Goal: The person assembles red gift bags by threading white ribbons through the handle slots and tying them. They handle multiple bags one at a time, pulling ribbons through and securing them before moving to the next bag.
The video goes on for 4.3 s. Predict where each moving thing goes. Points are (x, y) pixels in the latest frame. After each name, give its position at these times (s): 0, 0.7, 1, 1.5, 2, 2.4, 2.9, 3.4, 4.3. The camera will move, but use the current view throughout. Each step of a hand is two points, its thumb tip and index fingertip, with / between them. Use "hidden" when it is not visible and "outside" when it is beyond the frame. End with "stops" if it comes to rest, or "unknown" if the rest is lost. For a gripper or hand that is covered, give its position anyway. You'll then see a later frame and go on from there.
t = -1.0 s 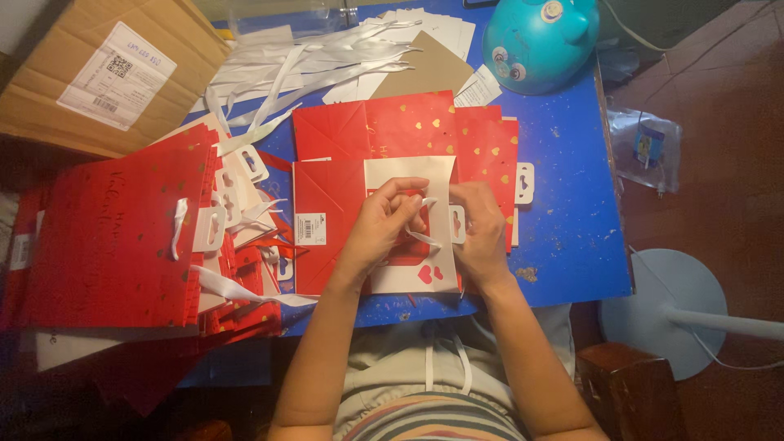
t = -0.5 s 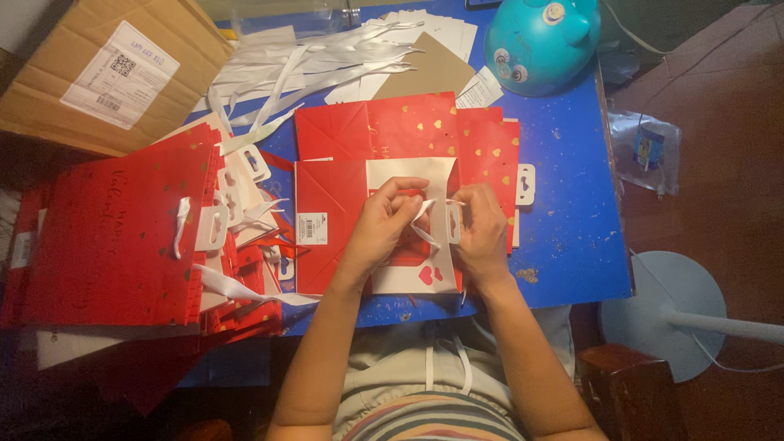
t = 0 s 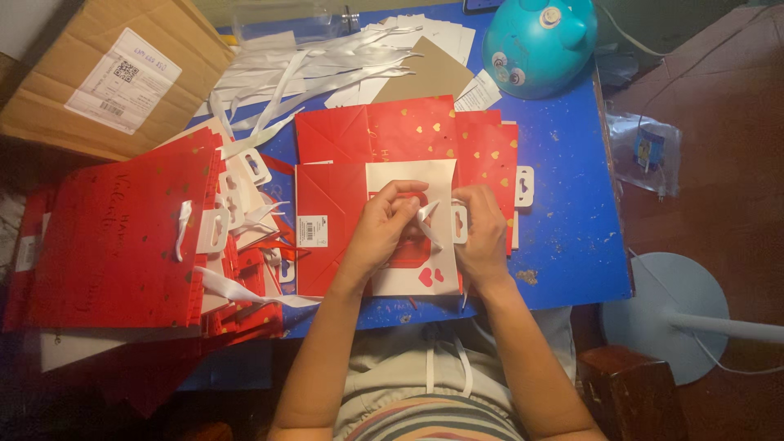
red and cream gift bag with camera print: (377, 229) (379, 230) (379, 229) (375, 231) (364, 238) (386, 236) (427, 190) (393, 190) (392, 195)
white ribbon: (428, 223) (430, 217) (441, 217) (499, 208) (439, 221) (468, 259) (513, 196) (460, 147) (471, 152)
left hand: (415, 199)/(426, 190) (418, 201)/(428, 194) (441, 224)/(429, 192) (437, 246)/(430, 194) (423, 264)/(416, 205) (455, 283)/(456, 255) (439, 247)/(440, 237) (391, 91)/(384, 52) (485, 240)/(482, 224)
right hand: (434, 214)/(450, 194) (441, 214)/(449, 194) (460, 201)/(460, 195) (519, 199)/(503, 185) (457, 263)/(445, 232) (472, 260)/(471, 228) (514, 218)/(532, 188) (469, 220)/(466, 204) (547, 216)/(539, 210)

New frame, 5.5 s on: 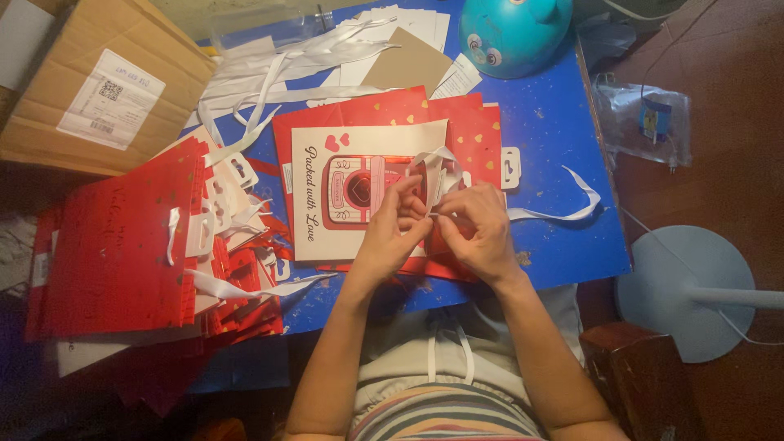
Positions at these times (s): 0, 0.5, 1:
red and cream gift bag with camera print: (370, 191) (369, 197) (375, 209)
white ribbon: (435, 159) (426, 171) (433, 184)
left hand: (429, 221)/(419, 178) (424, 246)/(417, 192) (432, 253)/(429, 226)
right hand: (441, 220)/(445, 214) (436, 230)/(439, 225) (449, 246)/(443, 231)

